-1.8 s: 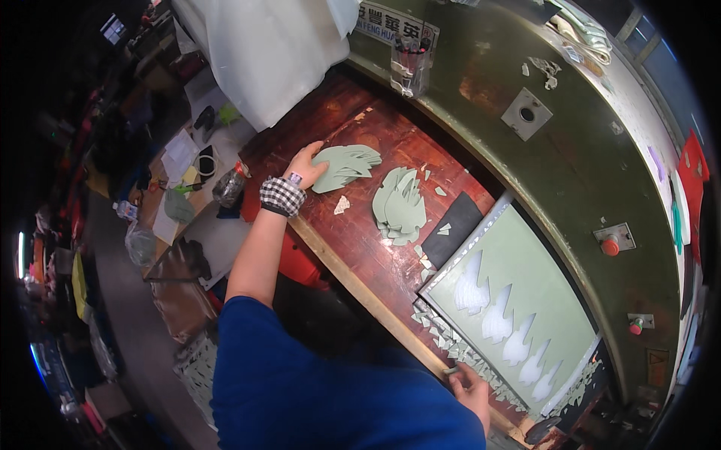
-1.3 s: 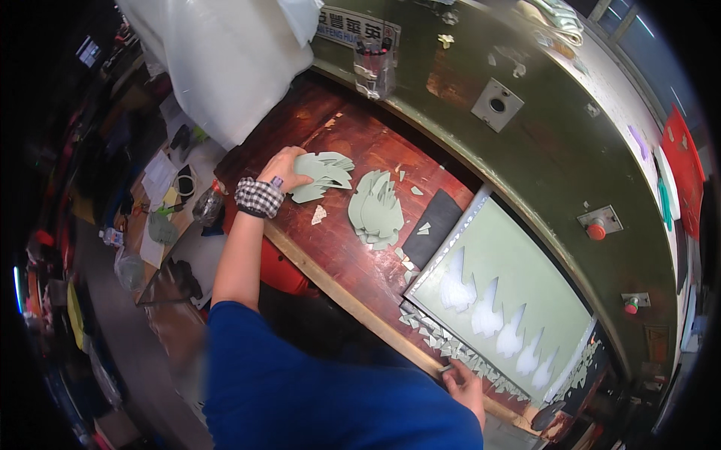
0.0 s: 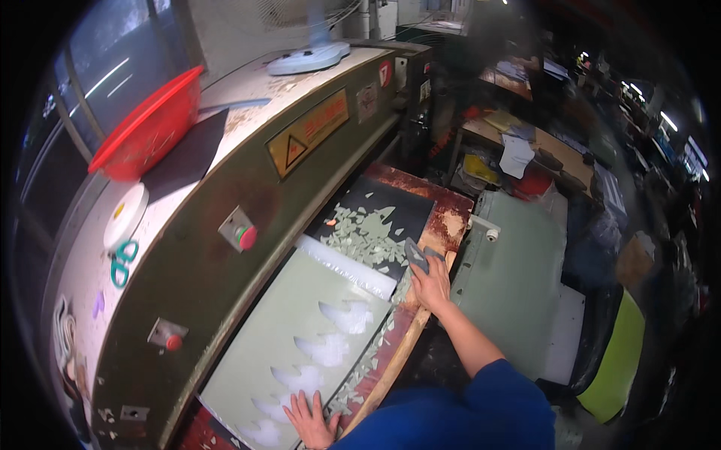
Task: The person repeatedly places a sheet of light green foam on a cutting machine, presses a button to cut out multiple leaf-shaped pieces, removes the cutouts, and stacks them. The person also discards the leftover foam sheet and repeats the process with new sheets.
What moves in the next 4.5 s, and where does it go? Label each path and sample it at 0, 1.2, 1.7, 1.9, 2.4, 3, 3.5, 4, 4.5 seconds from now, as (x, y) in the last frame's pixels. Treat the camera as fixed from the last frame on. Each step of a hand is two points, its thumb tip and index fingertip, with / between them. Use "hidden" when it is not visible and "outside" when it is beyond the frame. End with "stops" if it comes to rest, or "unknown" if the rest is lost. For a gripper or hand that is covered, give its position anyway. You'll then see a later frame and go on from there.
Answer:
leaf-shaped metal cutting die: (417, 254) (298, 328) (268, 395) (267, 397) (267, 397) (267, 397) (301, 422) (312, 403) (337, 361)
light green foam sheet: (293, 341) (268, 363) (278, 355) (278, 355) (317, 407) (313, 404) outside stops
red wooden sliding table: (443, 219) (443, 219) (443, 219) (443, 219) outside outside outside stops
left hand: (329, 414)/(311, 397) (258, 429)/(237, 424) (259, 430)/(234, 426) (255, 437)/(234, 433) outside outside outside outside outside
right hand: (411, 282)/(413, 264) (302, 376)/(287, 343) (265, 426)/(236, 400) (268, 392)/(251, 352) (343, 284)/(386, 239) (404, 281)/(407, 281) outside/(285, 442) outside/(302, 411) (347, 422)/(331, 374)

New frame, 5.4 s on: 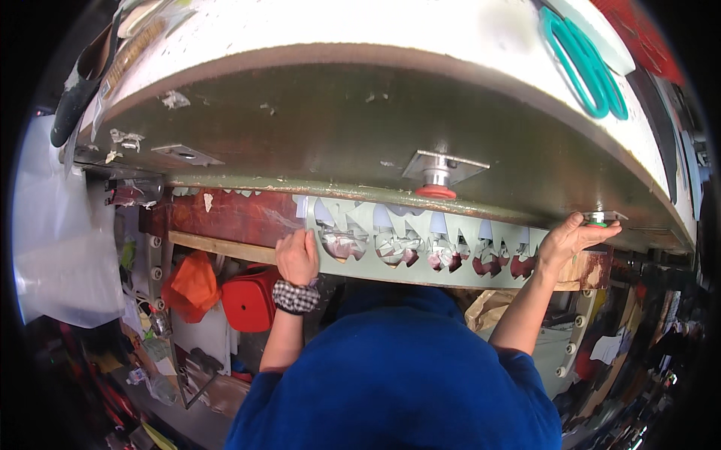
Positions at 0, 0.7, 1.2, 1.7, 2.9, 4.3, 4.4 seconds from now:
leaf-shaped metal cutting die: hidden hidden (400, 232) (422, 252) (437, 262) (451, 205) (451, 205)
light green foam sheet: (426, 242) (424, 242) (443, 261) (443, 261) (443, 261) (446, 233) (448, 234)
red wooden sliding table: (248, 219) (243, 224) (239, 302) (239, 302) (239, 302) (263, 248) (255, 251)
left hand: (310, 230)/(305, 230) (309, 228)/(307, 236) (291, 272)/(284, 262) (402, 281)/(403, 282) (345, 270)/(348, 255) (289, 232)/(286, 235) (288, 237)/(286, 239)
right hand: (576, 207)/(618, 229) (543, 244)/(546, 243) (385, 269)/(410, 225) (427, 297)/(450, 250) (439, 292)/(462, 254) (534, 257)/(530, 262) (532, 264)/(529, 269)

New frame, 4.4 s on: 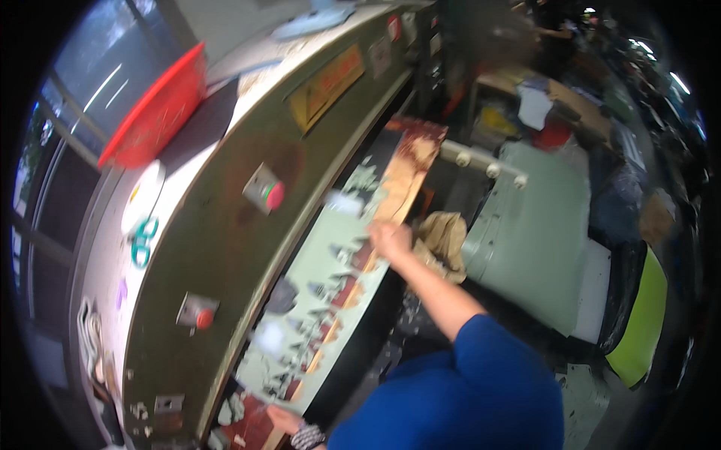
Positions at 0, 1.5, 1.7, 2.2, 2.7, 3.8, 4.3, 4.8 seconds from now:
leaf-shaped metal cutting die: (282, 297) (326, 201) (325, 205) (291, 275) hidden (307, 297) (323, 261) (407, 192)
light green foam sheet: (310, 301) (272, 290) (272, 290) (272, 290) (316, 324) (293, 306) stops
green leaf-shaped foam cutout: hidden hidden hidden hidden hidden hidden (343, 304) (304, 332)
red wooden sliding table: (250, 427) (242, 418) (242, 418) (242, 418) (249, 424) (263, 442) (277, 443) (277, 443)
left hand: (270, 404)/(275, 406) (268, 313)/(253, 315) (304, 257)/(286, 249) (269, 354)/(265, 348) (267, 395)/(262, 399) (276, 417)/(273, 418) (321, 290)/(320, 291) (295, 339)/(290, 343)
right hand: (368, 230)/(374, 231) (342, 193)/(333, 195) (347, 203)/(337, 197) (311, 288)/(292, 254) (294, 231)/(322, 182) (329, 302)/(306, 275) (339, 265)/(332, 243) (410, 202)/(424, 183)

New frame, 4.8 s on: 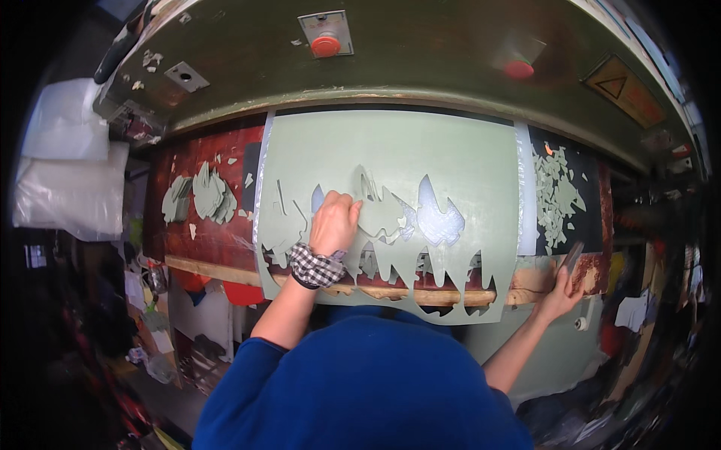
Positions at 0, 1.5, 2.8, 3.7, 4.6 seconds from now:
green leaf-shaped foam cutout: (380, 210) (315, 296) (235, 269) (222, 270) (203, 185)
left hand: (364, 205)/(354, 198) (283, 309)/(299, 302) (216, 275)/(225, 258) (206, 275)/(210, 263) (282, 231)/(277, 198)
right hand: (564, 270)/(579, 274) (310, 306)/(331, 301) (235, 282)/(249, 284) (316, 271)/(310, 297) (293, 246)/(306, 229)

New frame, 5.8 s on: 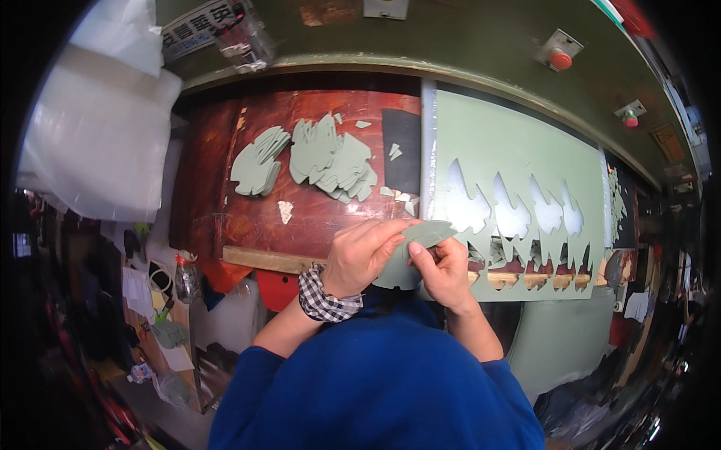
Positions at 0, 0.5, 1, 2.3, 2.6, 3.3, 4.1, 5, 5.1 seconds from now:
larger pile of green foam cutouts: (333, 160) (333, 160) (333, 160) (325, 158) (346, 159) (357, 174) (311, 206) (321, 210) (322, 209)
green leaf-shaped foam cutout: (408, 252) (400, 253) (359, 285) hidden hidden hidden hidden hidden hidden
left hand: (406, 239)/(404, 223) (384, 262)/(383, 248) (360, 253)/(363, 248) (307, 165)/(286, 162) (337, 175)/(317, 158) (359, 194)/(328, 172) (320, 225)/(287, 182) (331, 247)/(296, 181) (334, 246)/(294, 178)
right hand: (411, 248)/(407, 230) (400, 242)/(395, 226) (383, 277)/(377, 271) (347, 169)/(352, 139) (366, 160)/(365, 136) (369, 176)/(364, 165) (329, 221)/(310, 170) (337, 236)/(334, 168) (335, 235)/(336, 167)

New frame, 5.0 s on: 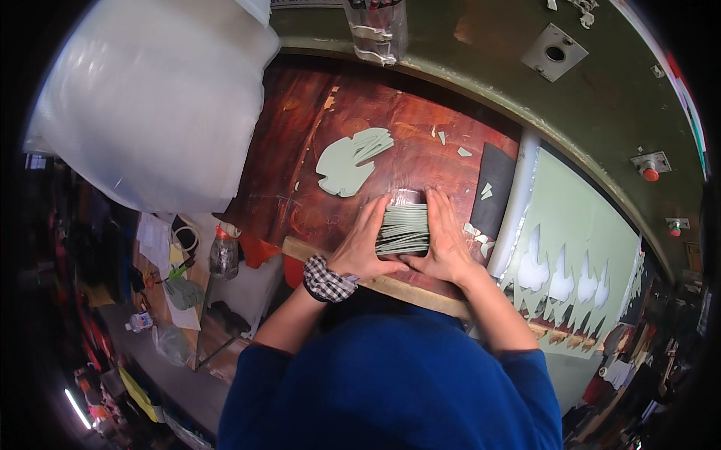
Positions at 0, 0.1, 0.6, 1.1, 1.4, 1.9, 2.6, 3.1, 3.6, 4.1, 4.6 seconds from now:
neat stack of green foam cutouts: (351, 161) (351, 161) (351, 161) (351, 161) (351, 161) (350, 168) (385, 188) (419, 171) (368, 203) (264, 297) (220, 340)
larger pile of green foam cutouts: (403, 228) (405, 228) (400, 231) (403, 232) (397, 208) (345, 149) hidden hidden hidden hidden hidden
left hand: (401, 265)/(387, 193) (404, 266)/(386, 190) (406, 272)/(393, 195) (401, 250)/(398, 205) (375, 219)/(358, 185) (322, 146)/(334, 142) (367, 184)/(355, 176) (407, 192)/(370, 165) (361, 251)/(314, 200) (250, 327)/(246, 294) (209, 353)/(211, 331)
right hand: (409, 256)/(430, 193) (407, 254)/(431, 191) (410, 252)/(411, 198) (416, 244)/(418, 206) (432, 233)/(461, 176) (384, 173)/(391, 163) (387, 196)/(385, 182) (432, 190)/(411, 177) (388, 253)/(385, 202) (268, 323)/(269, 278) (217, 360)/(214, 329)

